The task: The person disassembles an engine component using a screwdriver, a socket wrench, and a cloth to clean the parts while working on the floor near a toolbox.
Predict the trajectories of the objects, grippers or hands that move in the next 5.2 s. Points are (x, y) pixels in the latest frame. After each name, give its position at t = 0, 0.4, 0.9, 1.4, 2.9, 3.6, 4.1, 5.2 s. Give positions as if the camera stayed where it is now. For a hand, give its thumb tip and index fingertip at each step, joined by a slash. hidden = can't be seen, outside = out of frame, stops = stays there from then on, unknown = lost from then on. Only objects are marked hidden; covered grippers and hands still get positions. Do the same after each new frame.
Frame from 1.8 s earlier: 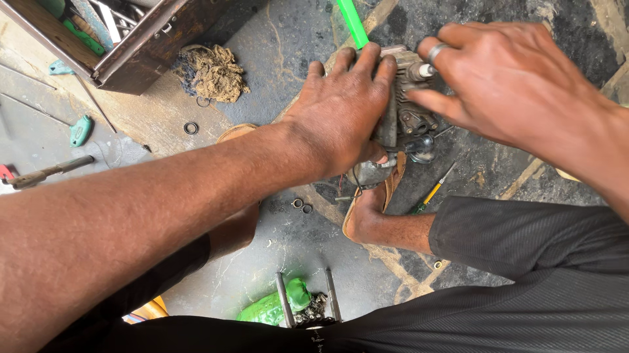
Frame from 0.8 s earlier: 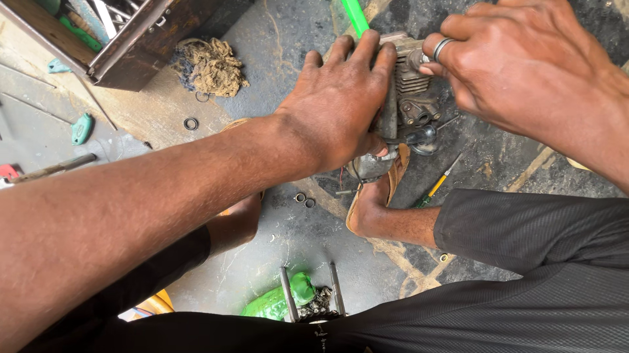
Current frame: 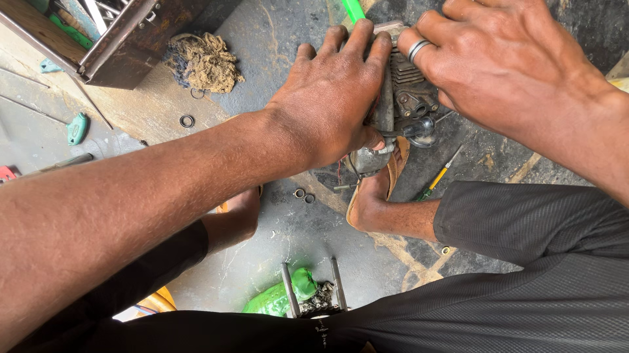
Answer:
small grey engine with sprocket: (393, 96) (391, 97) (397, 98) (400, 96) (404, 90) (418, 85) (376, 125) (388, 112)
left hand: (368, 145)/(380, 31) (369, 147)/(380, 33) (370, 148)/(381, 34) (369, 149)/(380, 35) (369, 148)/(375, 36) (362, 157)/(384, 37) (309, 153)/(326, 69) outside
right hand: (447, 71)/(420, 37) (407, 53)/(453, 50) (423, 58)/(457, 48) (441, 66)/(426, 38) (414, 53)/(432, 50) (437, 91)/(403, 43) (449, 111)/(415, 48) (446, 96)/(438, 79)

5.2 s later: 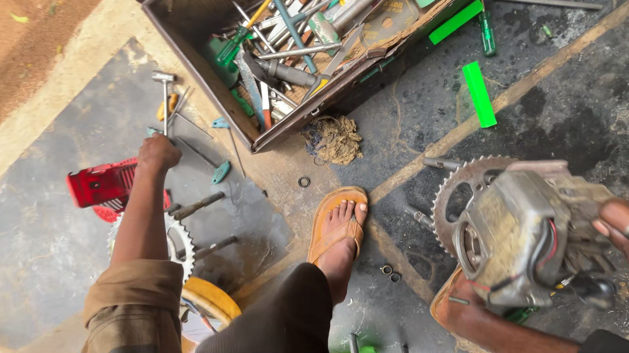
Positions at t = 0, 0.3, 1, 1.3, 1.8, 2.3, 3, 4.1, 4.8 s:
small grey engine with sprocket: (526, 230) (562, 254) outside outside (610, 250) (591, 237) (579, 236) (590, 234) (576, 234)
metal T-shaped socket wrench: (165, 103) (163, 100) (475, 155) outside outside outside outside (612, 232) (575, 250)
left hand: (176, 145)/(160, 135) (171, 144)/(163, 136) (467, 213)/(464, 175) outside (533, 289)/(565, 163) (508, 289)/(565, 167) (511, 290)/(554, 164) (510, 286)/(550, 161) (511, 289)/(547, 158)

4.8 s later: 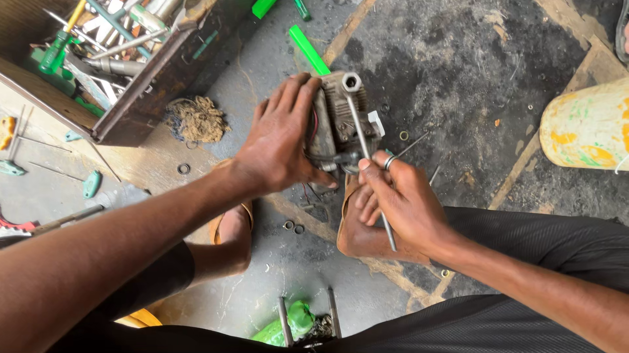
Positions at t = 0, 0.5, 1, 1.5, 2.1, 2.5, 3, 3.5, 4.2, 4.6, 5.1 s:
small grey engine with sprocket: (329, 123) (341, 117) (335, 121) (337, 130) (334, 121) (342, 126) (341, 137) (324, 123) (314, 123) (319, 127) (329, 131)
metal T-shaped socket wrench: (362, 142) (353, 131) (338, 139) (357, 140) (383, 130) (439, 110) (466, 143) (442, 121) (446, 112) (448, 124) (450, 134)
left hand: (333, 189)/(315, 75) (326, 91)/(320, 70) (323, 97)/(324, 78) (342, 109)/(333, 78) (348, 108)/(305, 75) (349, 117)/(324, 75) (352, 133)/(356, 85) (341, 120)/(347, 77) (357, 108)/(326, 76) (360, 113)/(329, 77) (362, 111)/(336, 80)
right hand: (367, 165)/(359, 180) (345, 166)/(353, 200) (329, 166)/(331, 191) (341, 176)/(337, 184) (372, 172)/(364, 178) (467, 129)/(464, 120) (505, 143)/(502, 131) (479, 118)/(473, 108) (456, 120)/(479, 115) (447, 133)/(469, 137) (463, 151)/(455, 150)

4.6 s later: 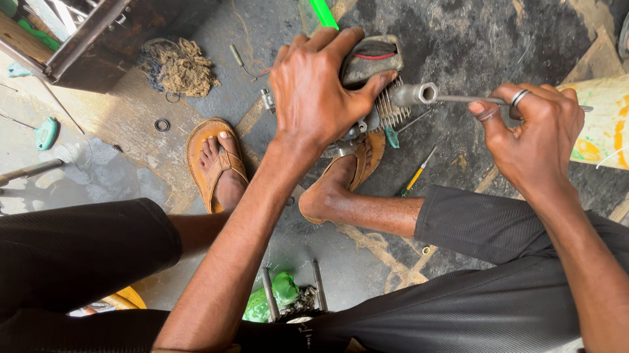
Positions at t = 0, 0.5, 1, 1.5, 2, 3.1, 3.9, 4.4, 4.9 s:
small grey engine with sprocket: (354, 90) (359, 91) (356, 95) (360, 100) (369, 84) (354, 89) (345, 85) (362, 76) (356, 79)
metal T-shaped socket wrench: (472, 99) (472, 110) (473, 114) (491, 82) (370, 45) hidden hidden hidden hidden
white-tipped spark plug: hidden hidden hidden (398, 102) (398, 102) (387, 101) (371, 101) (368, 102) (364, 101)
left hand: (390, 79)/(358, 33) (393, 76)/(367, 38) (394, 70)/(353, 56) (383, 92)/(359, 40) (383, 86)/(368, 34) (322, 73)/(336, 44) (348, 97)/(323, 40) (354, 90)/(343, 30) (331, 99)/(326, 39)
right hand: (470, 109)/(491, 114) (484, 129)/(476, 127) (476, 116)/(484, 124) (502, 100)/(511, 100) (380, 68)/(379, 53) (375, 131)/(391, 61) (354, 130)/(370, 66) (372, 117)/(414, 34) (369, 120)/(413, 40)

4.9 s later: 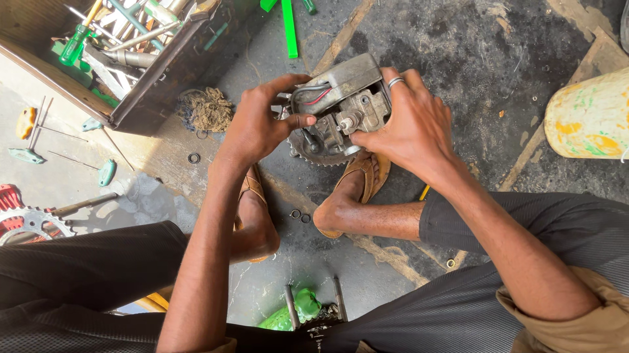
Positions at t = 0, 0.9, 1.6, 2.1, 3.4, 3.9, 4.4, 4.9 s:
small grey engine with sprocket: (340, 106) (334, 117) (339, 120) (339, 120) (338, 120) (335, 115) (336, 109) (361, 98)
tan and blue cleaning rag: (206, 110) (206, 110) (206, 110) (206, 110) (206, 110) (215, 107) (212, 89) (268, 20)
white-tipped spark plug: (346, 124) (330, 150) (330, 156) stops
left hand: (318, 124)/(310, 76) (291, 121)/(306, 83) (281, 106)/(283, 88) (271, 125)/(279, 111) (302, 129)/(303, 113) (231, 124)/(215, 94) (216, 92)/(206, 86) outside
right hand: (357, 139)/(388, 68) (332, 169)/(388, 102) (371, 173)/(368, 81) (371, 169)/(357, 90) (369, 160)/(355, 86) (370, 164)/(356, 86) (373, 169)/(356, 89) (375, 115)/(390, 29)

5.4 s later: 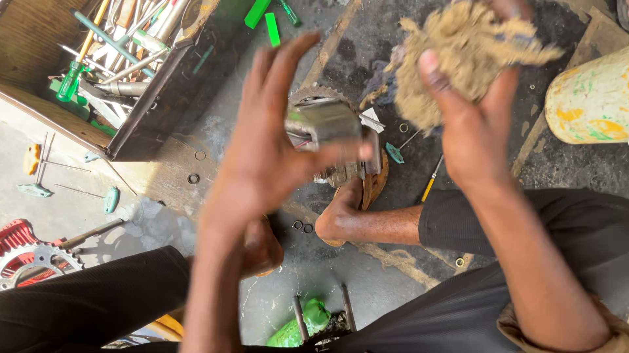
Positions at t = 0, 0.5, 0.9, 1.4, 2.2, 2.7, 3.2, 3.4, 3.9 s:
small grey engine with sprocket: (329, 132) (321, 138) (318, 147) (325, 142) (294, 149) (295, 150) (299, 156) (296, 157) (291, 160)
tan and blue cleaning rag: (452, 61) (343, 141) (333, 151) (376, 106) (291, 166) (240, 107) (253, 139) (247, 142) (254, 136)
left hand: (370, 159)/(310, 36) (353, 182)/(307, 118) (360, 187)/(300, 109) (360, 185)/(296, 108) (356, 188)/(292, 164) (355, 186)/(281, 156) (353, 184)/(278, 160) (349, 182)/(276, 159) (347, 183)/(273, 158)
right hand: (427, 66)/(472, 19) (345, 160)/(332, 127) (347, 143)/(340, 106) (366, 104)/(371, 81) (329, 166)/(280, 133) (269, 144)/(265, 109) (289, 135)/(250, 118) (280, 130)/(244, 118) (278, 148)/(245, 94)

